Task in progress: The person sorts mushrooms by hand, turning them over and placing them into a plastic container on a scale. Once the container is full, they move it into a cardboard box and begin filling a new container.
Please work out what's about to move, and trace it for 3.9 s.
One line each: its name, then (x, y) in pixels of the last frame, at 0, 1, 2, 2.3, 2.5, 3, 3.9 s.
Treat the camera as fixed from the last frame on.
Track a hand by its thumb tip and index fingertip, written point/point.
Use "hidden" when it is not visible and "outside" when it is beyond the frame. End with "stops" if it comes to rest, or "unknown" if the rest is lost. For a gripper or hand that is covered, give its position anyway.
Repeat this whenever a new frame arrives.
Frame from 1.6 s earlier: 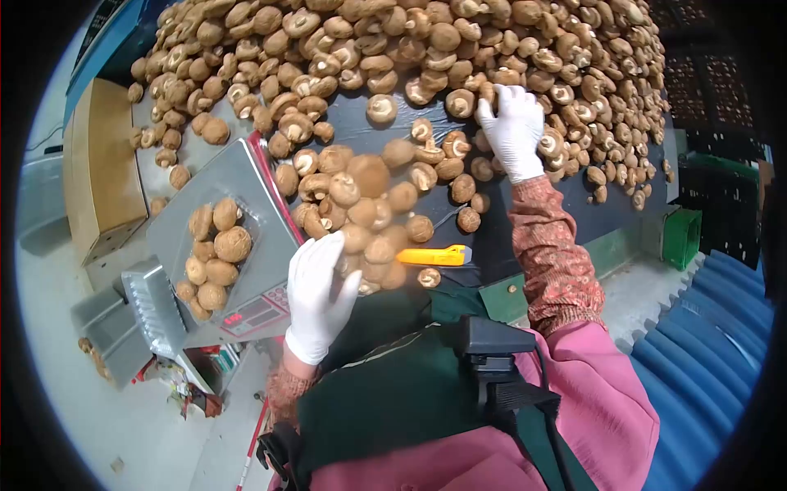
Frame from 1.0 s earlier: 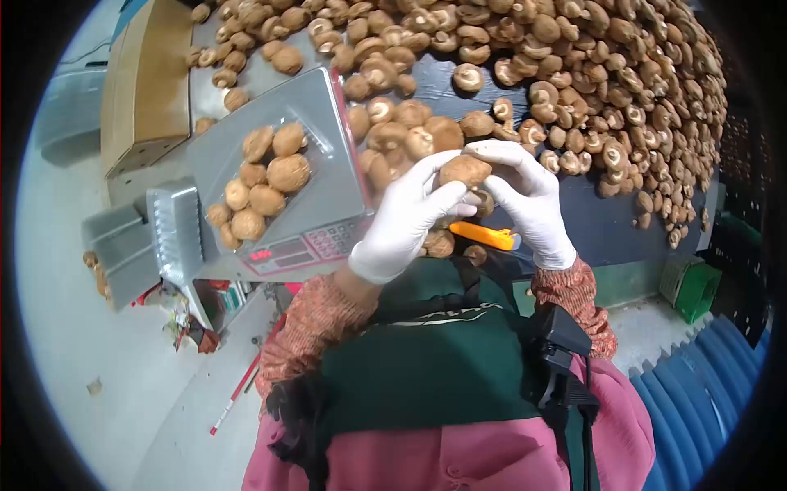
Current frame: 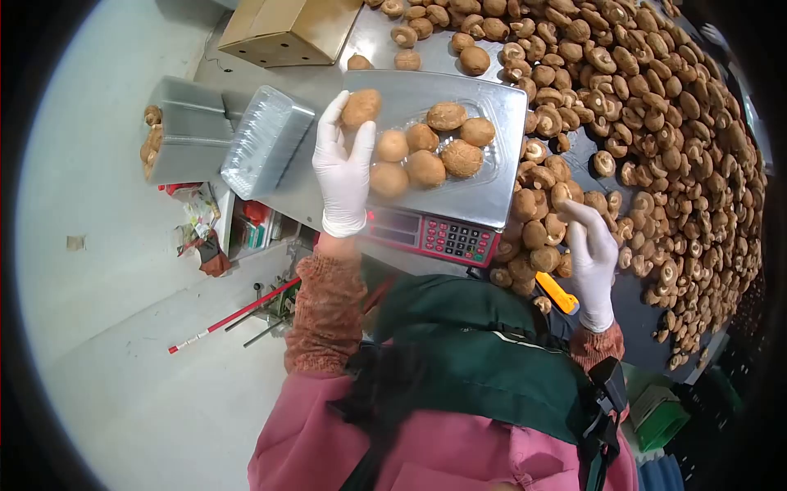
clear plastic container of mushrooms: (424, 145) (409, 158) (425, 148) stops
brown mushroom: (360, 109) (391, 136) (361, 154) (376, 139) (372, 138) (373, 141) (387, 143)
left hand: (369, 125)/(344, 94) (382, 156)/(370, 125) (385, 158)/(370, 125) (383, 150)/(382, 124) (380, 150)/(384, 126) (380, 155)/(369, 125) (407, 177)/(406, 146)
right hand: (570, 225)/(565, 206) (404, 143)/(401, 125) (629, 236)/(628, 226) (641, 251)/(643, 242) (656, 260)/(657, 252) (641, 206)/(654, 209) (669, 295)/(670, 290)

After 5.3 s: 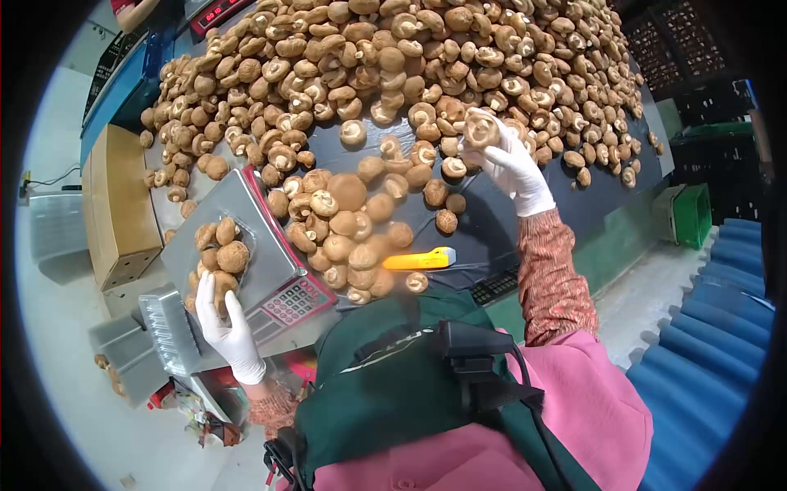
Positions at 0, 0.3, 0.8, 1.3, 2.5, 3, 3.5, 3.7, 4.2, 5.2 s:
brown mushroom: (481, 130) (429, 152) (435, 221) hidden hidden hidden hidden hidden hidden hidden
large brown mushroom: hidden hidden hidden hidden (420, 115) (430, 126) (355, 267) (353, 272) (314, 297) (198, 295)
left hand: (227, 295)/(211, 274) (219, 307)/(200, 289) (221, 320)/(200, 304) (222, 303)/(204, 281) (232, 296)/(215, 272) (262, 294)/(243, 269) (371, 291)/(339, 246) (364, 296)/(332, 258) (334, 310)/(296, 282) (205, 299)/(178, 287)
right hand: (488, 148)/(471, 110) (433, 181)/(415, 121) (439, 244)/(429, 201) (480, 200)/(482, 182) (414, 117)/(426, 110) (441, 133)/(432, 114) (368, 262)/(359, 256) (368, 251)/(360, 247) (336, 273)/(327, 266) (327, 268)/(321, 261)

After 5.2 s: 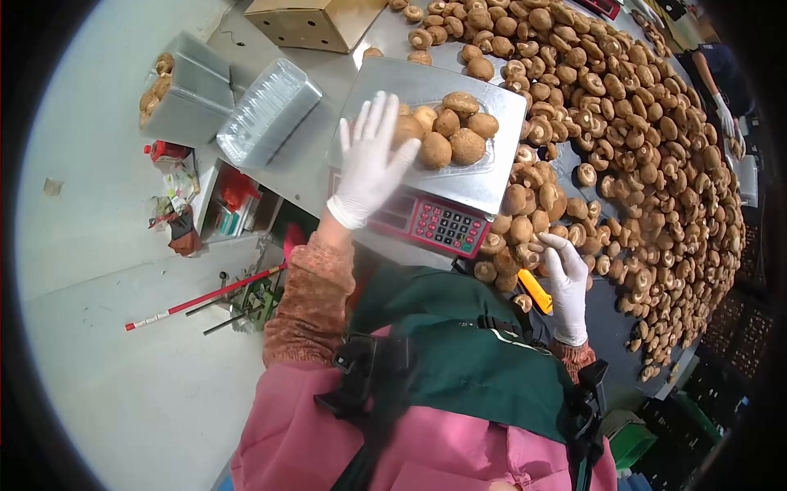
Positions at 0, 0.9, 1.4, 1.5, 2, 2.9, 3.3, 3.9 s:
brown mushroom: (446, 122) (446, 122) (436, 119) (433, 118) (438, 117) (545, 104) (590, 227) hidden
left hand: (412, 142)/(392, 101) (364, 133)/(350, 108) (407, 155)/(401, 110) (406, 156)/(402, 114) (404, 158)/(402, 116) (390, 141)/(384, 101) (358, 107)/(352, 75) (401, 147)/(400, 119)
right hand: (547, 249)/(539, 237) (520, 151)/(514, 136) (448, 123)/(443, 113) (449, 125)/(446, 120) (457, 125)/(448, 117) (571, 104)/(547, 93) (613, 209)/(584, 202) (460, 172)/(455, 155)

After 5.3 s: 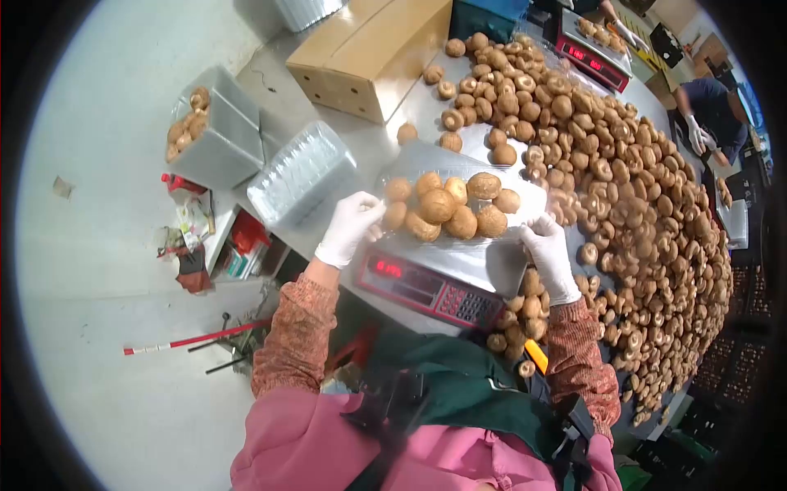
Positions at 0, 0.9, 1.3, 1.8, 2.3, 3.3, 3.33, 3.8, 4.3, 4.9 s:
clear plastic container of mushrooms: (445, 205) (386, 26) stops
clear plastic container: (301, 174) (305, 161) (303, 175) (447, 194) (460, 215) (458, 233) (457, 232) (453, 214) (472, 217) (454, 214)
small brown mushroom: hidden (439, 51) (598, 248) (588, 359) hidden hidden hidden hidden hidden hidden
small brown mushroom: hidden hidden hidden hidden hidden hidden hidden (634, 368) (597, 408) (590, 369)
left hand: (384, 207)/(382, 209) (303, 169)/(301, 162) (297, 208)/(294, 199) (401, 228)/(397, 227) (468, 246)/(476, 218) (463, 246)/(471, 214) (464, 245)/(471, 214) (465, 244)/(473, 216) (497, 268)/(510, 235) (574, 368)/(575, 350)
right hand: (521, 226)/(521, 229) (433, 49)/(428, 60) (610, 223)/(600, 217) (608, 343)/(602, 330) (616, 144)/(621, 121) (594, 51)/(595, 36) (598, 59)/(597, 43) (649, 350)/(647, 334) (610, 410)/(611, 393) (582, 380)/(611, 370)

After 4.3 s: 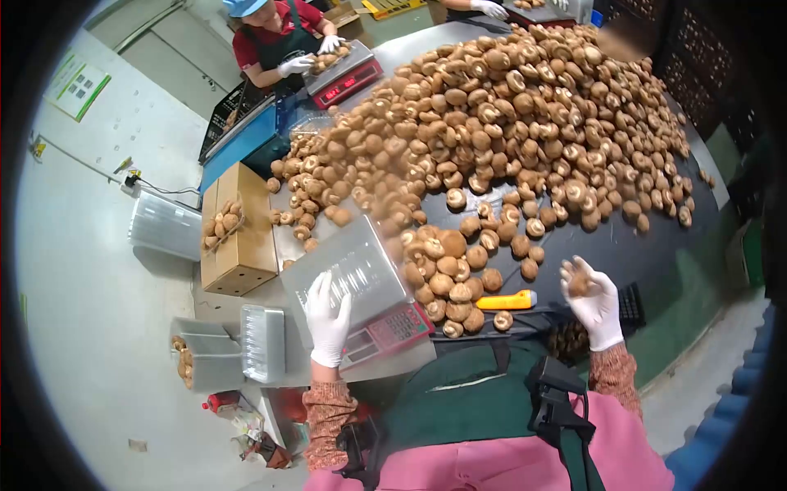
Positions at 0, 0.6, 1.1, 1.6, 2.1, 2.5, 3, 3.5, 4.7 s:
small brown mushroom: (578, 284) (478, 283) (381, 279) (356, 291) stops
brown mushroom: hidden hidden hidden hidden (547, 213) (547, 213) (565, 234) hidden (530, 267)
brown mushroom: hidden hidden hidden hidden (574, 192) (574, 192) (574, 192) (574, 193) (590, 202)
left hand: (347, 297)/(329, 275) (459, 298)/(464, 281) (391, 284)/(373, 261) (369, 293)/(342, 275) (354, 293)/(337, 273) (432, 290)/(428, 263) (469, 290)/(470, 265) (496, 278)/(502, 256) (523, 252)/(536, 258)
right hand: (592, 271)/(578, 257) (472, 299)/(482, 266) (465, 297)/(458, 258) (518, 261)/(518, 242) (562, 235)/(561, 225) (548, 230)/(553, 210) (565, 247)/(572, 231) (584, 209)/(584, 184) (591, 204)/(587, 199)

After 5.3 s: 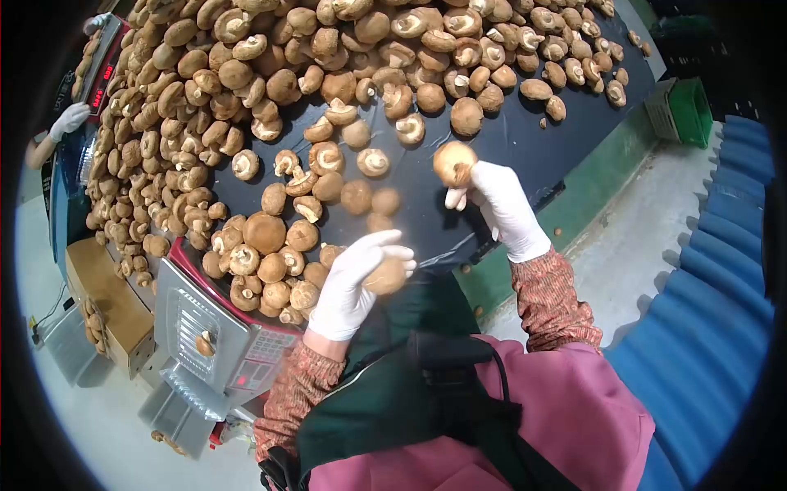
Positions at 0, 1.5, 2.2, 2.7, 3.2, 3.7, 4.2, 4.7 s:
brown mushroom: (384, 274) (388, 273) (377, 269) (375, 283) (361, 277) (341, 274) (345, 271) (337, 267)
brown mushroom: (466, 117) (545, 204) hidden hidden hidden hidden hidden hidden
brown mushroom: (411, 128) (411, 128) (416, 147) (379, 243) (363, 241) (338, 239) (342, 238) (335, 235)
brown mushroom: (373, 162) (373, 162) (373, 162) (373, 162) (385, 153) (446, 198) hidden hidden
small brown mushroom: (355, 133) (355, 133) (355, 133) (355, 133) (355, 133) (355, 133) (355, 133) (385, 144)
left hand: (374, 251)/(394, 234) (376, 243)/(402, 236) (362, 237)/(393, 229) (366, 239)/(396, 226) (329, 226)/(380, 221) (304, 229)/(349, 213) (309, 228)/(356, 215) (302, 228)/(346, 210)
right hand: (474, 169)/(446, 181) (543, 215)/(550, 190) (431, 146)/(419, 137) (397, 206)/(385, 189) (405, 143)/(383, 151) (452, 194)/(445, 188) (385, 157)/(385, 125) (404, 126)/(376, 152)

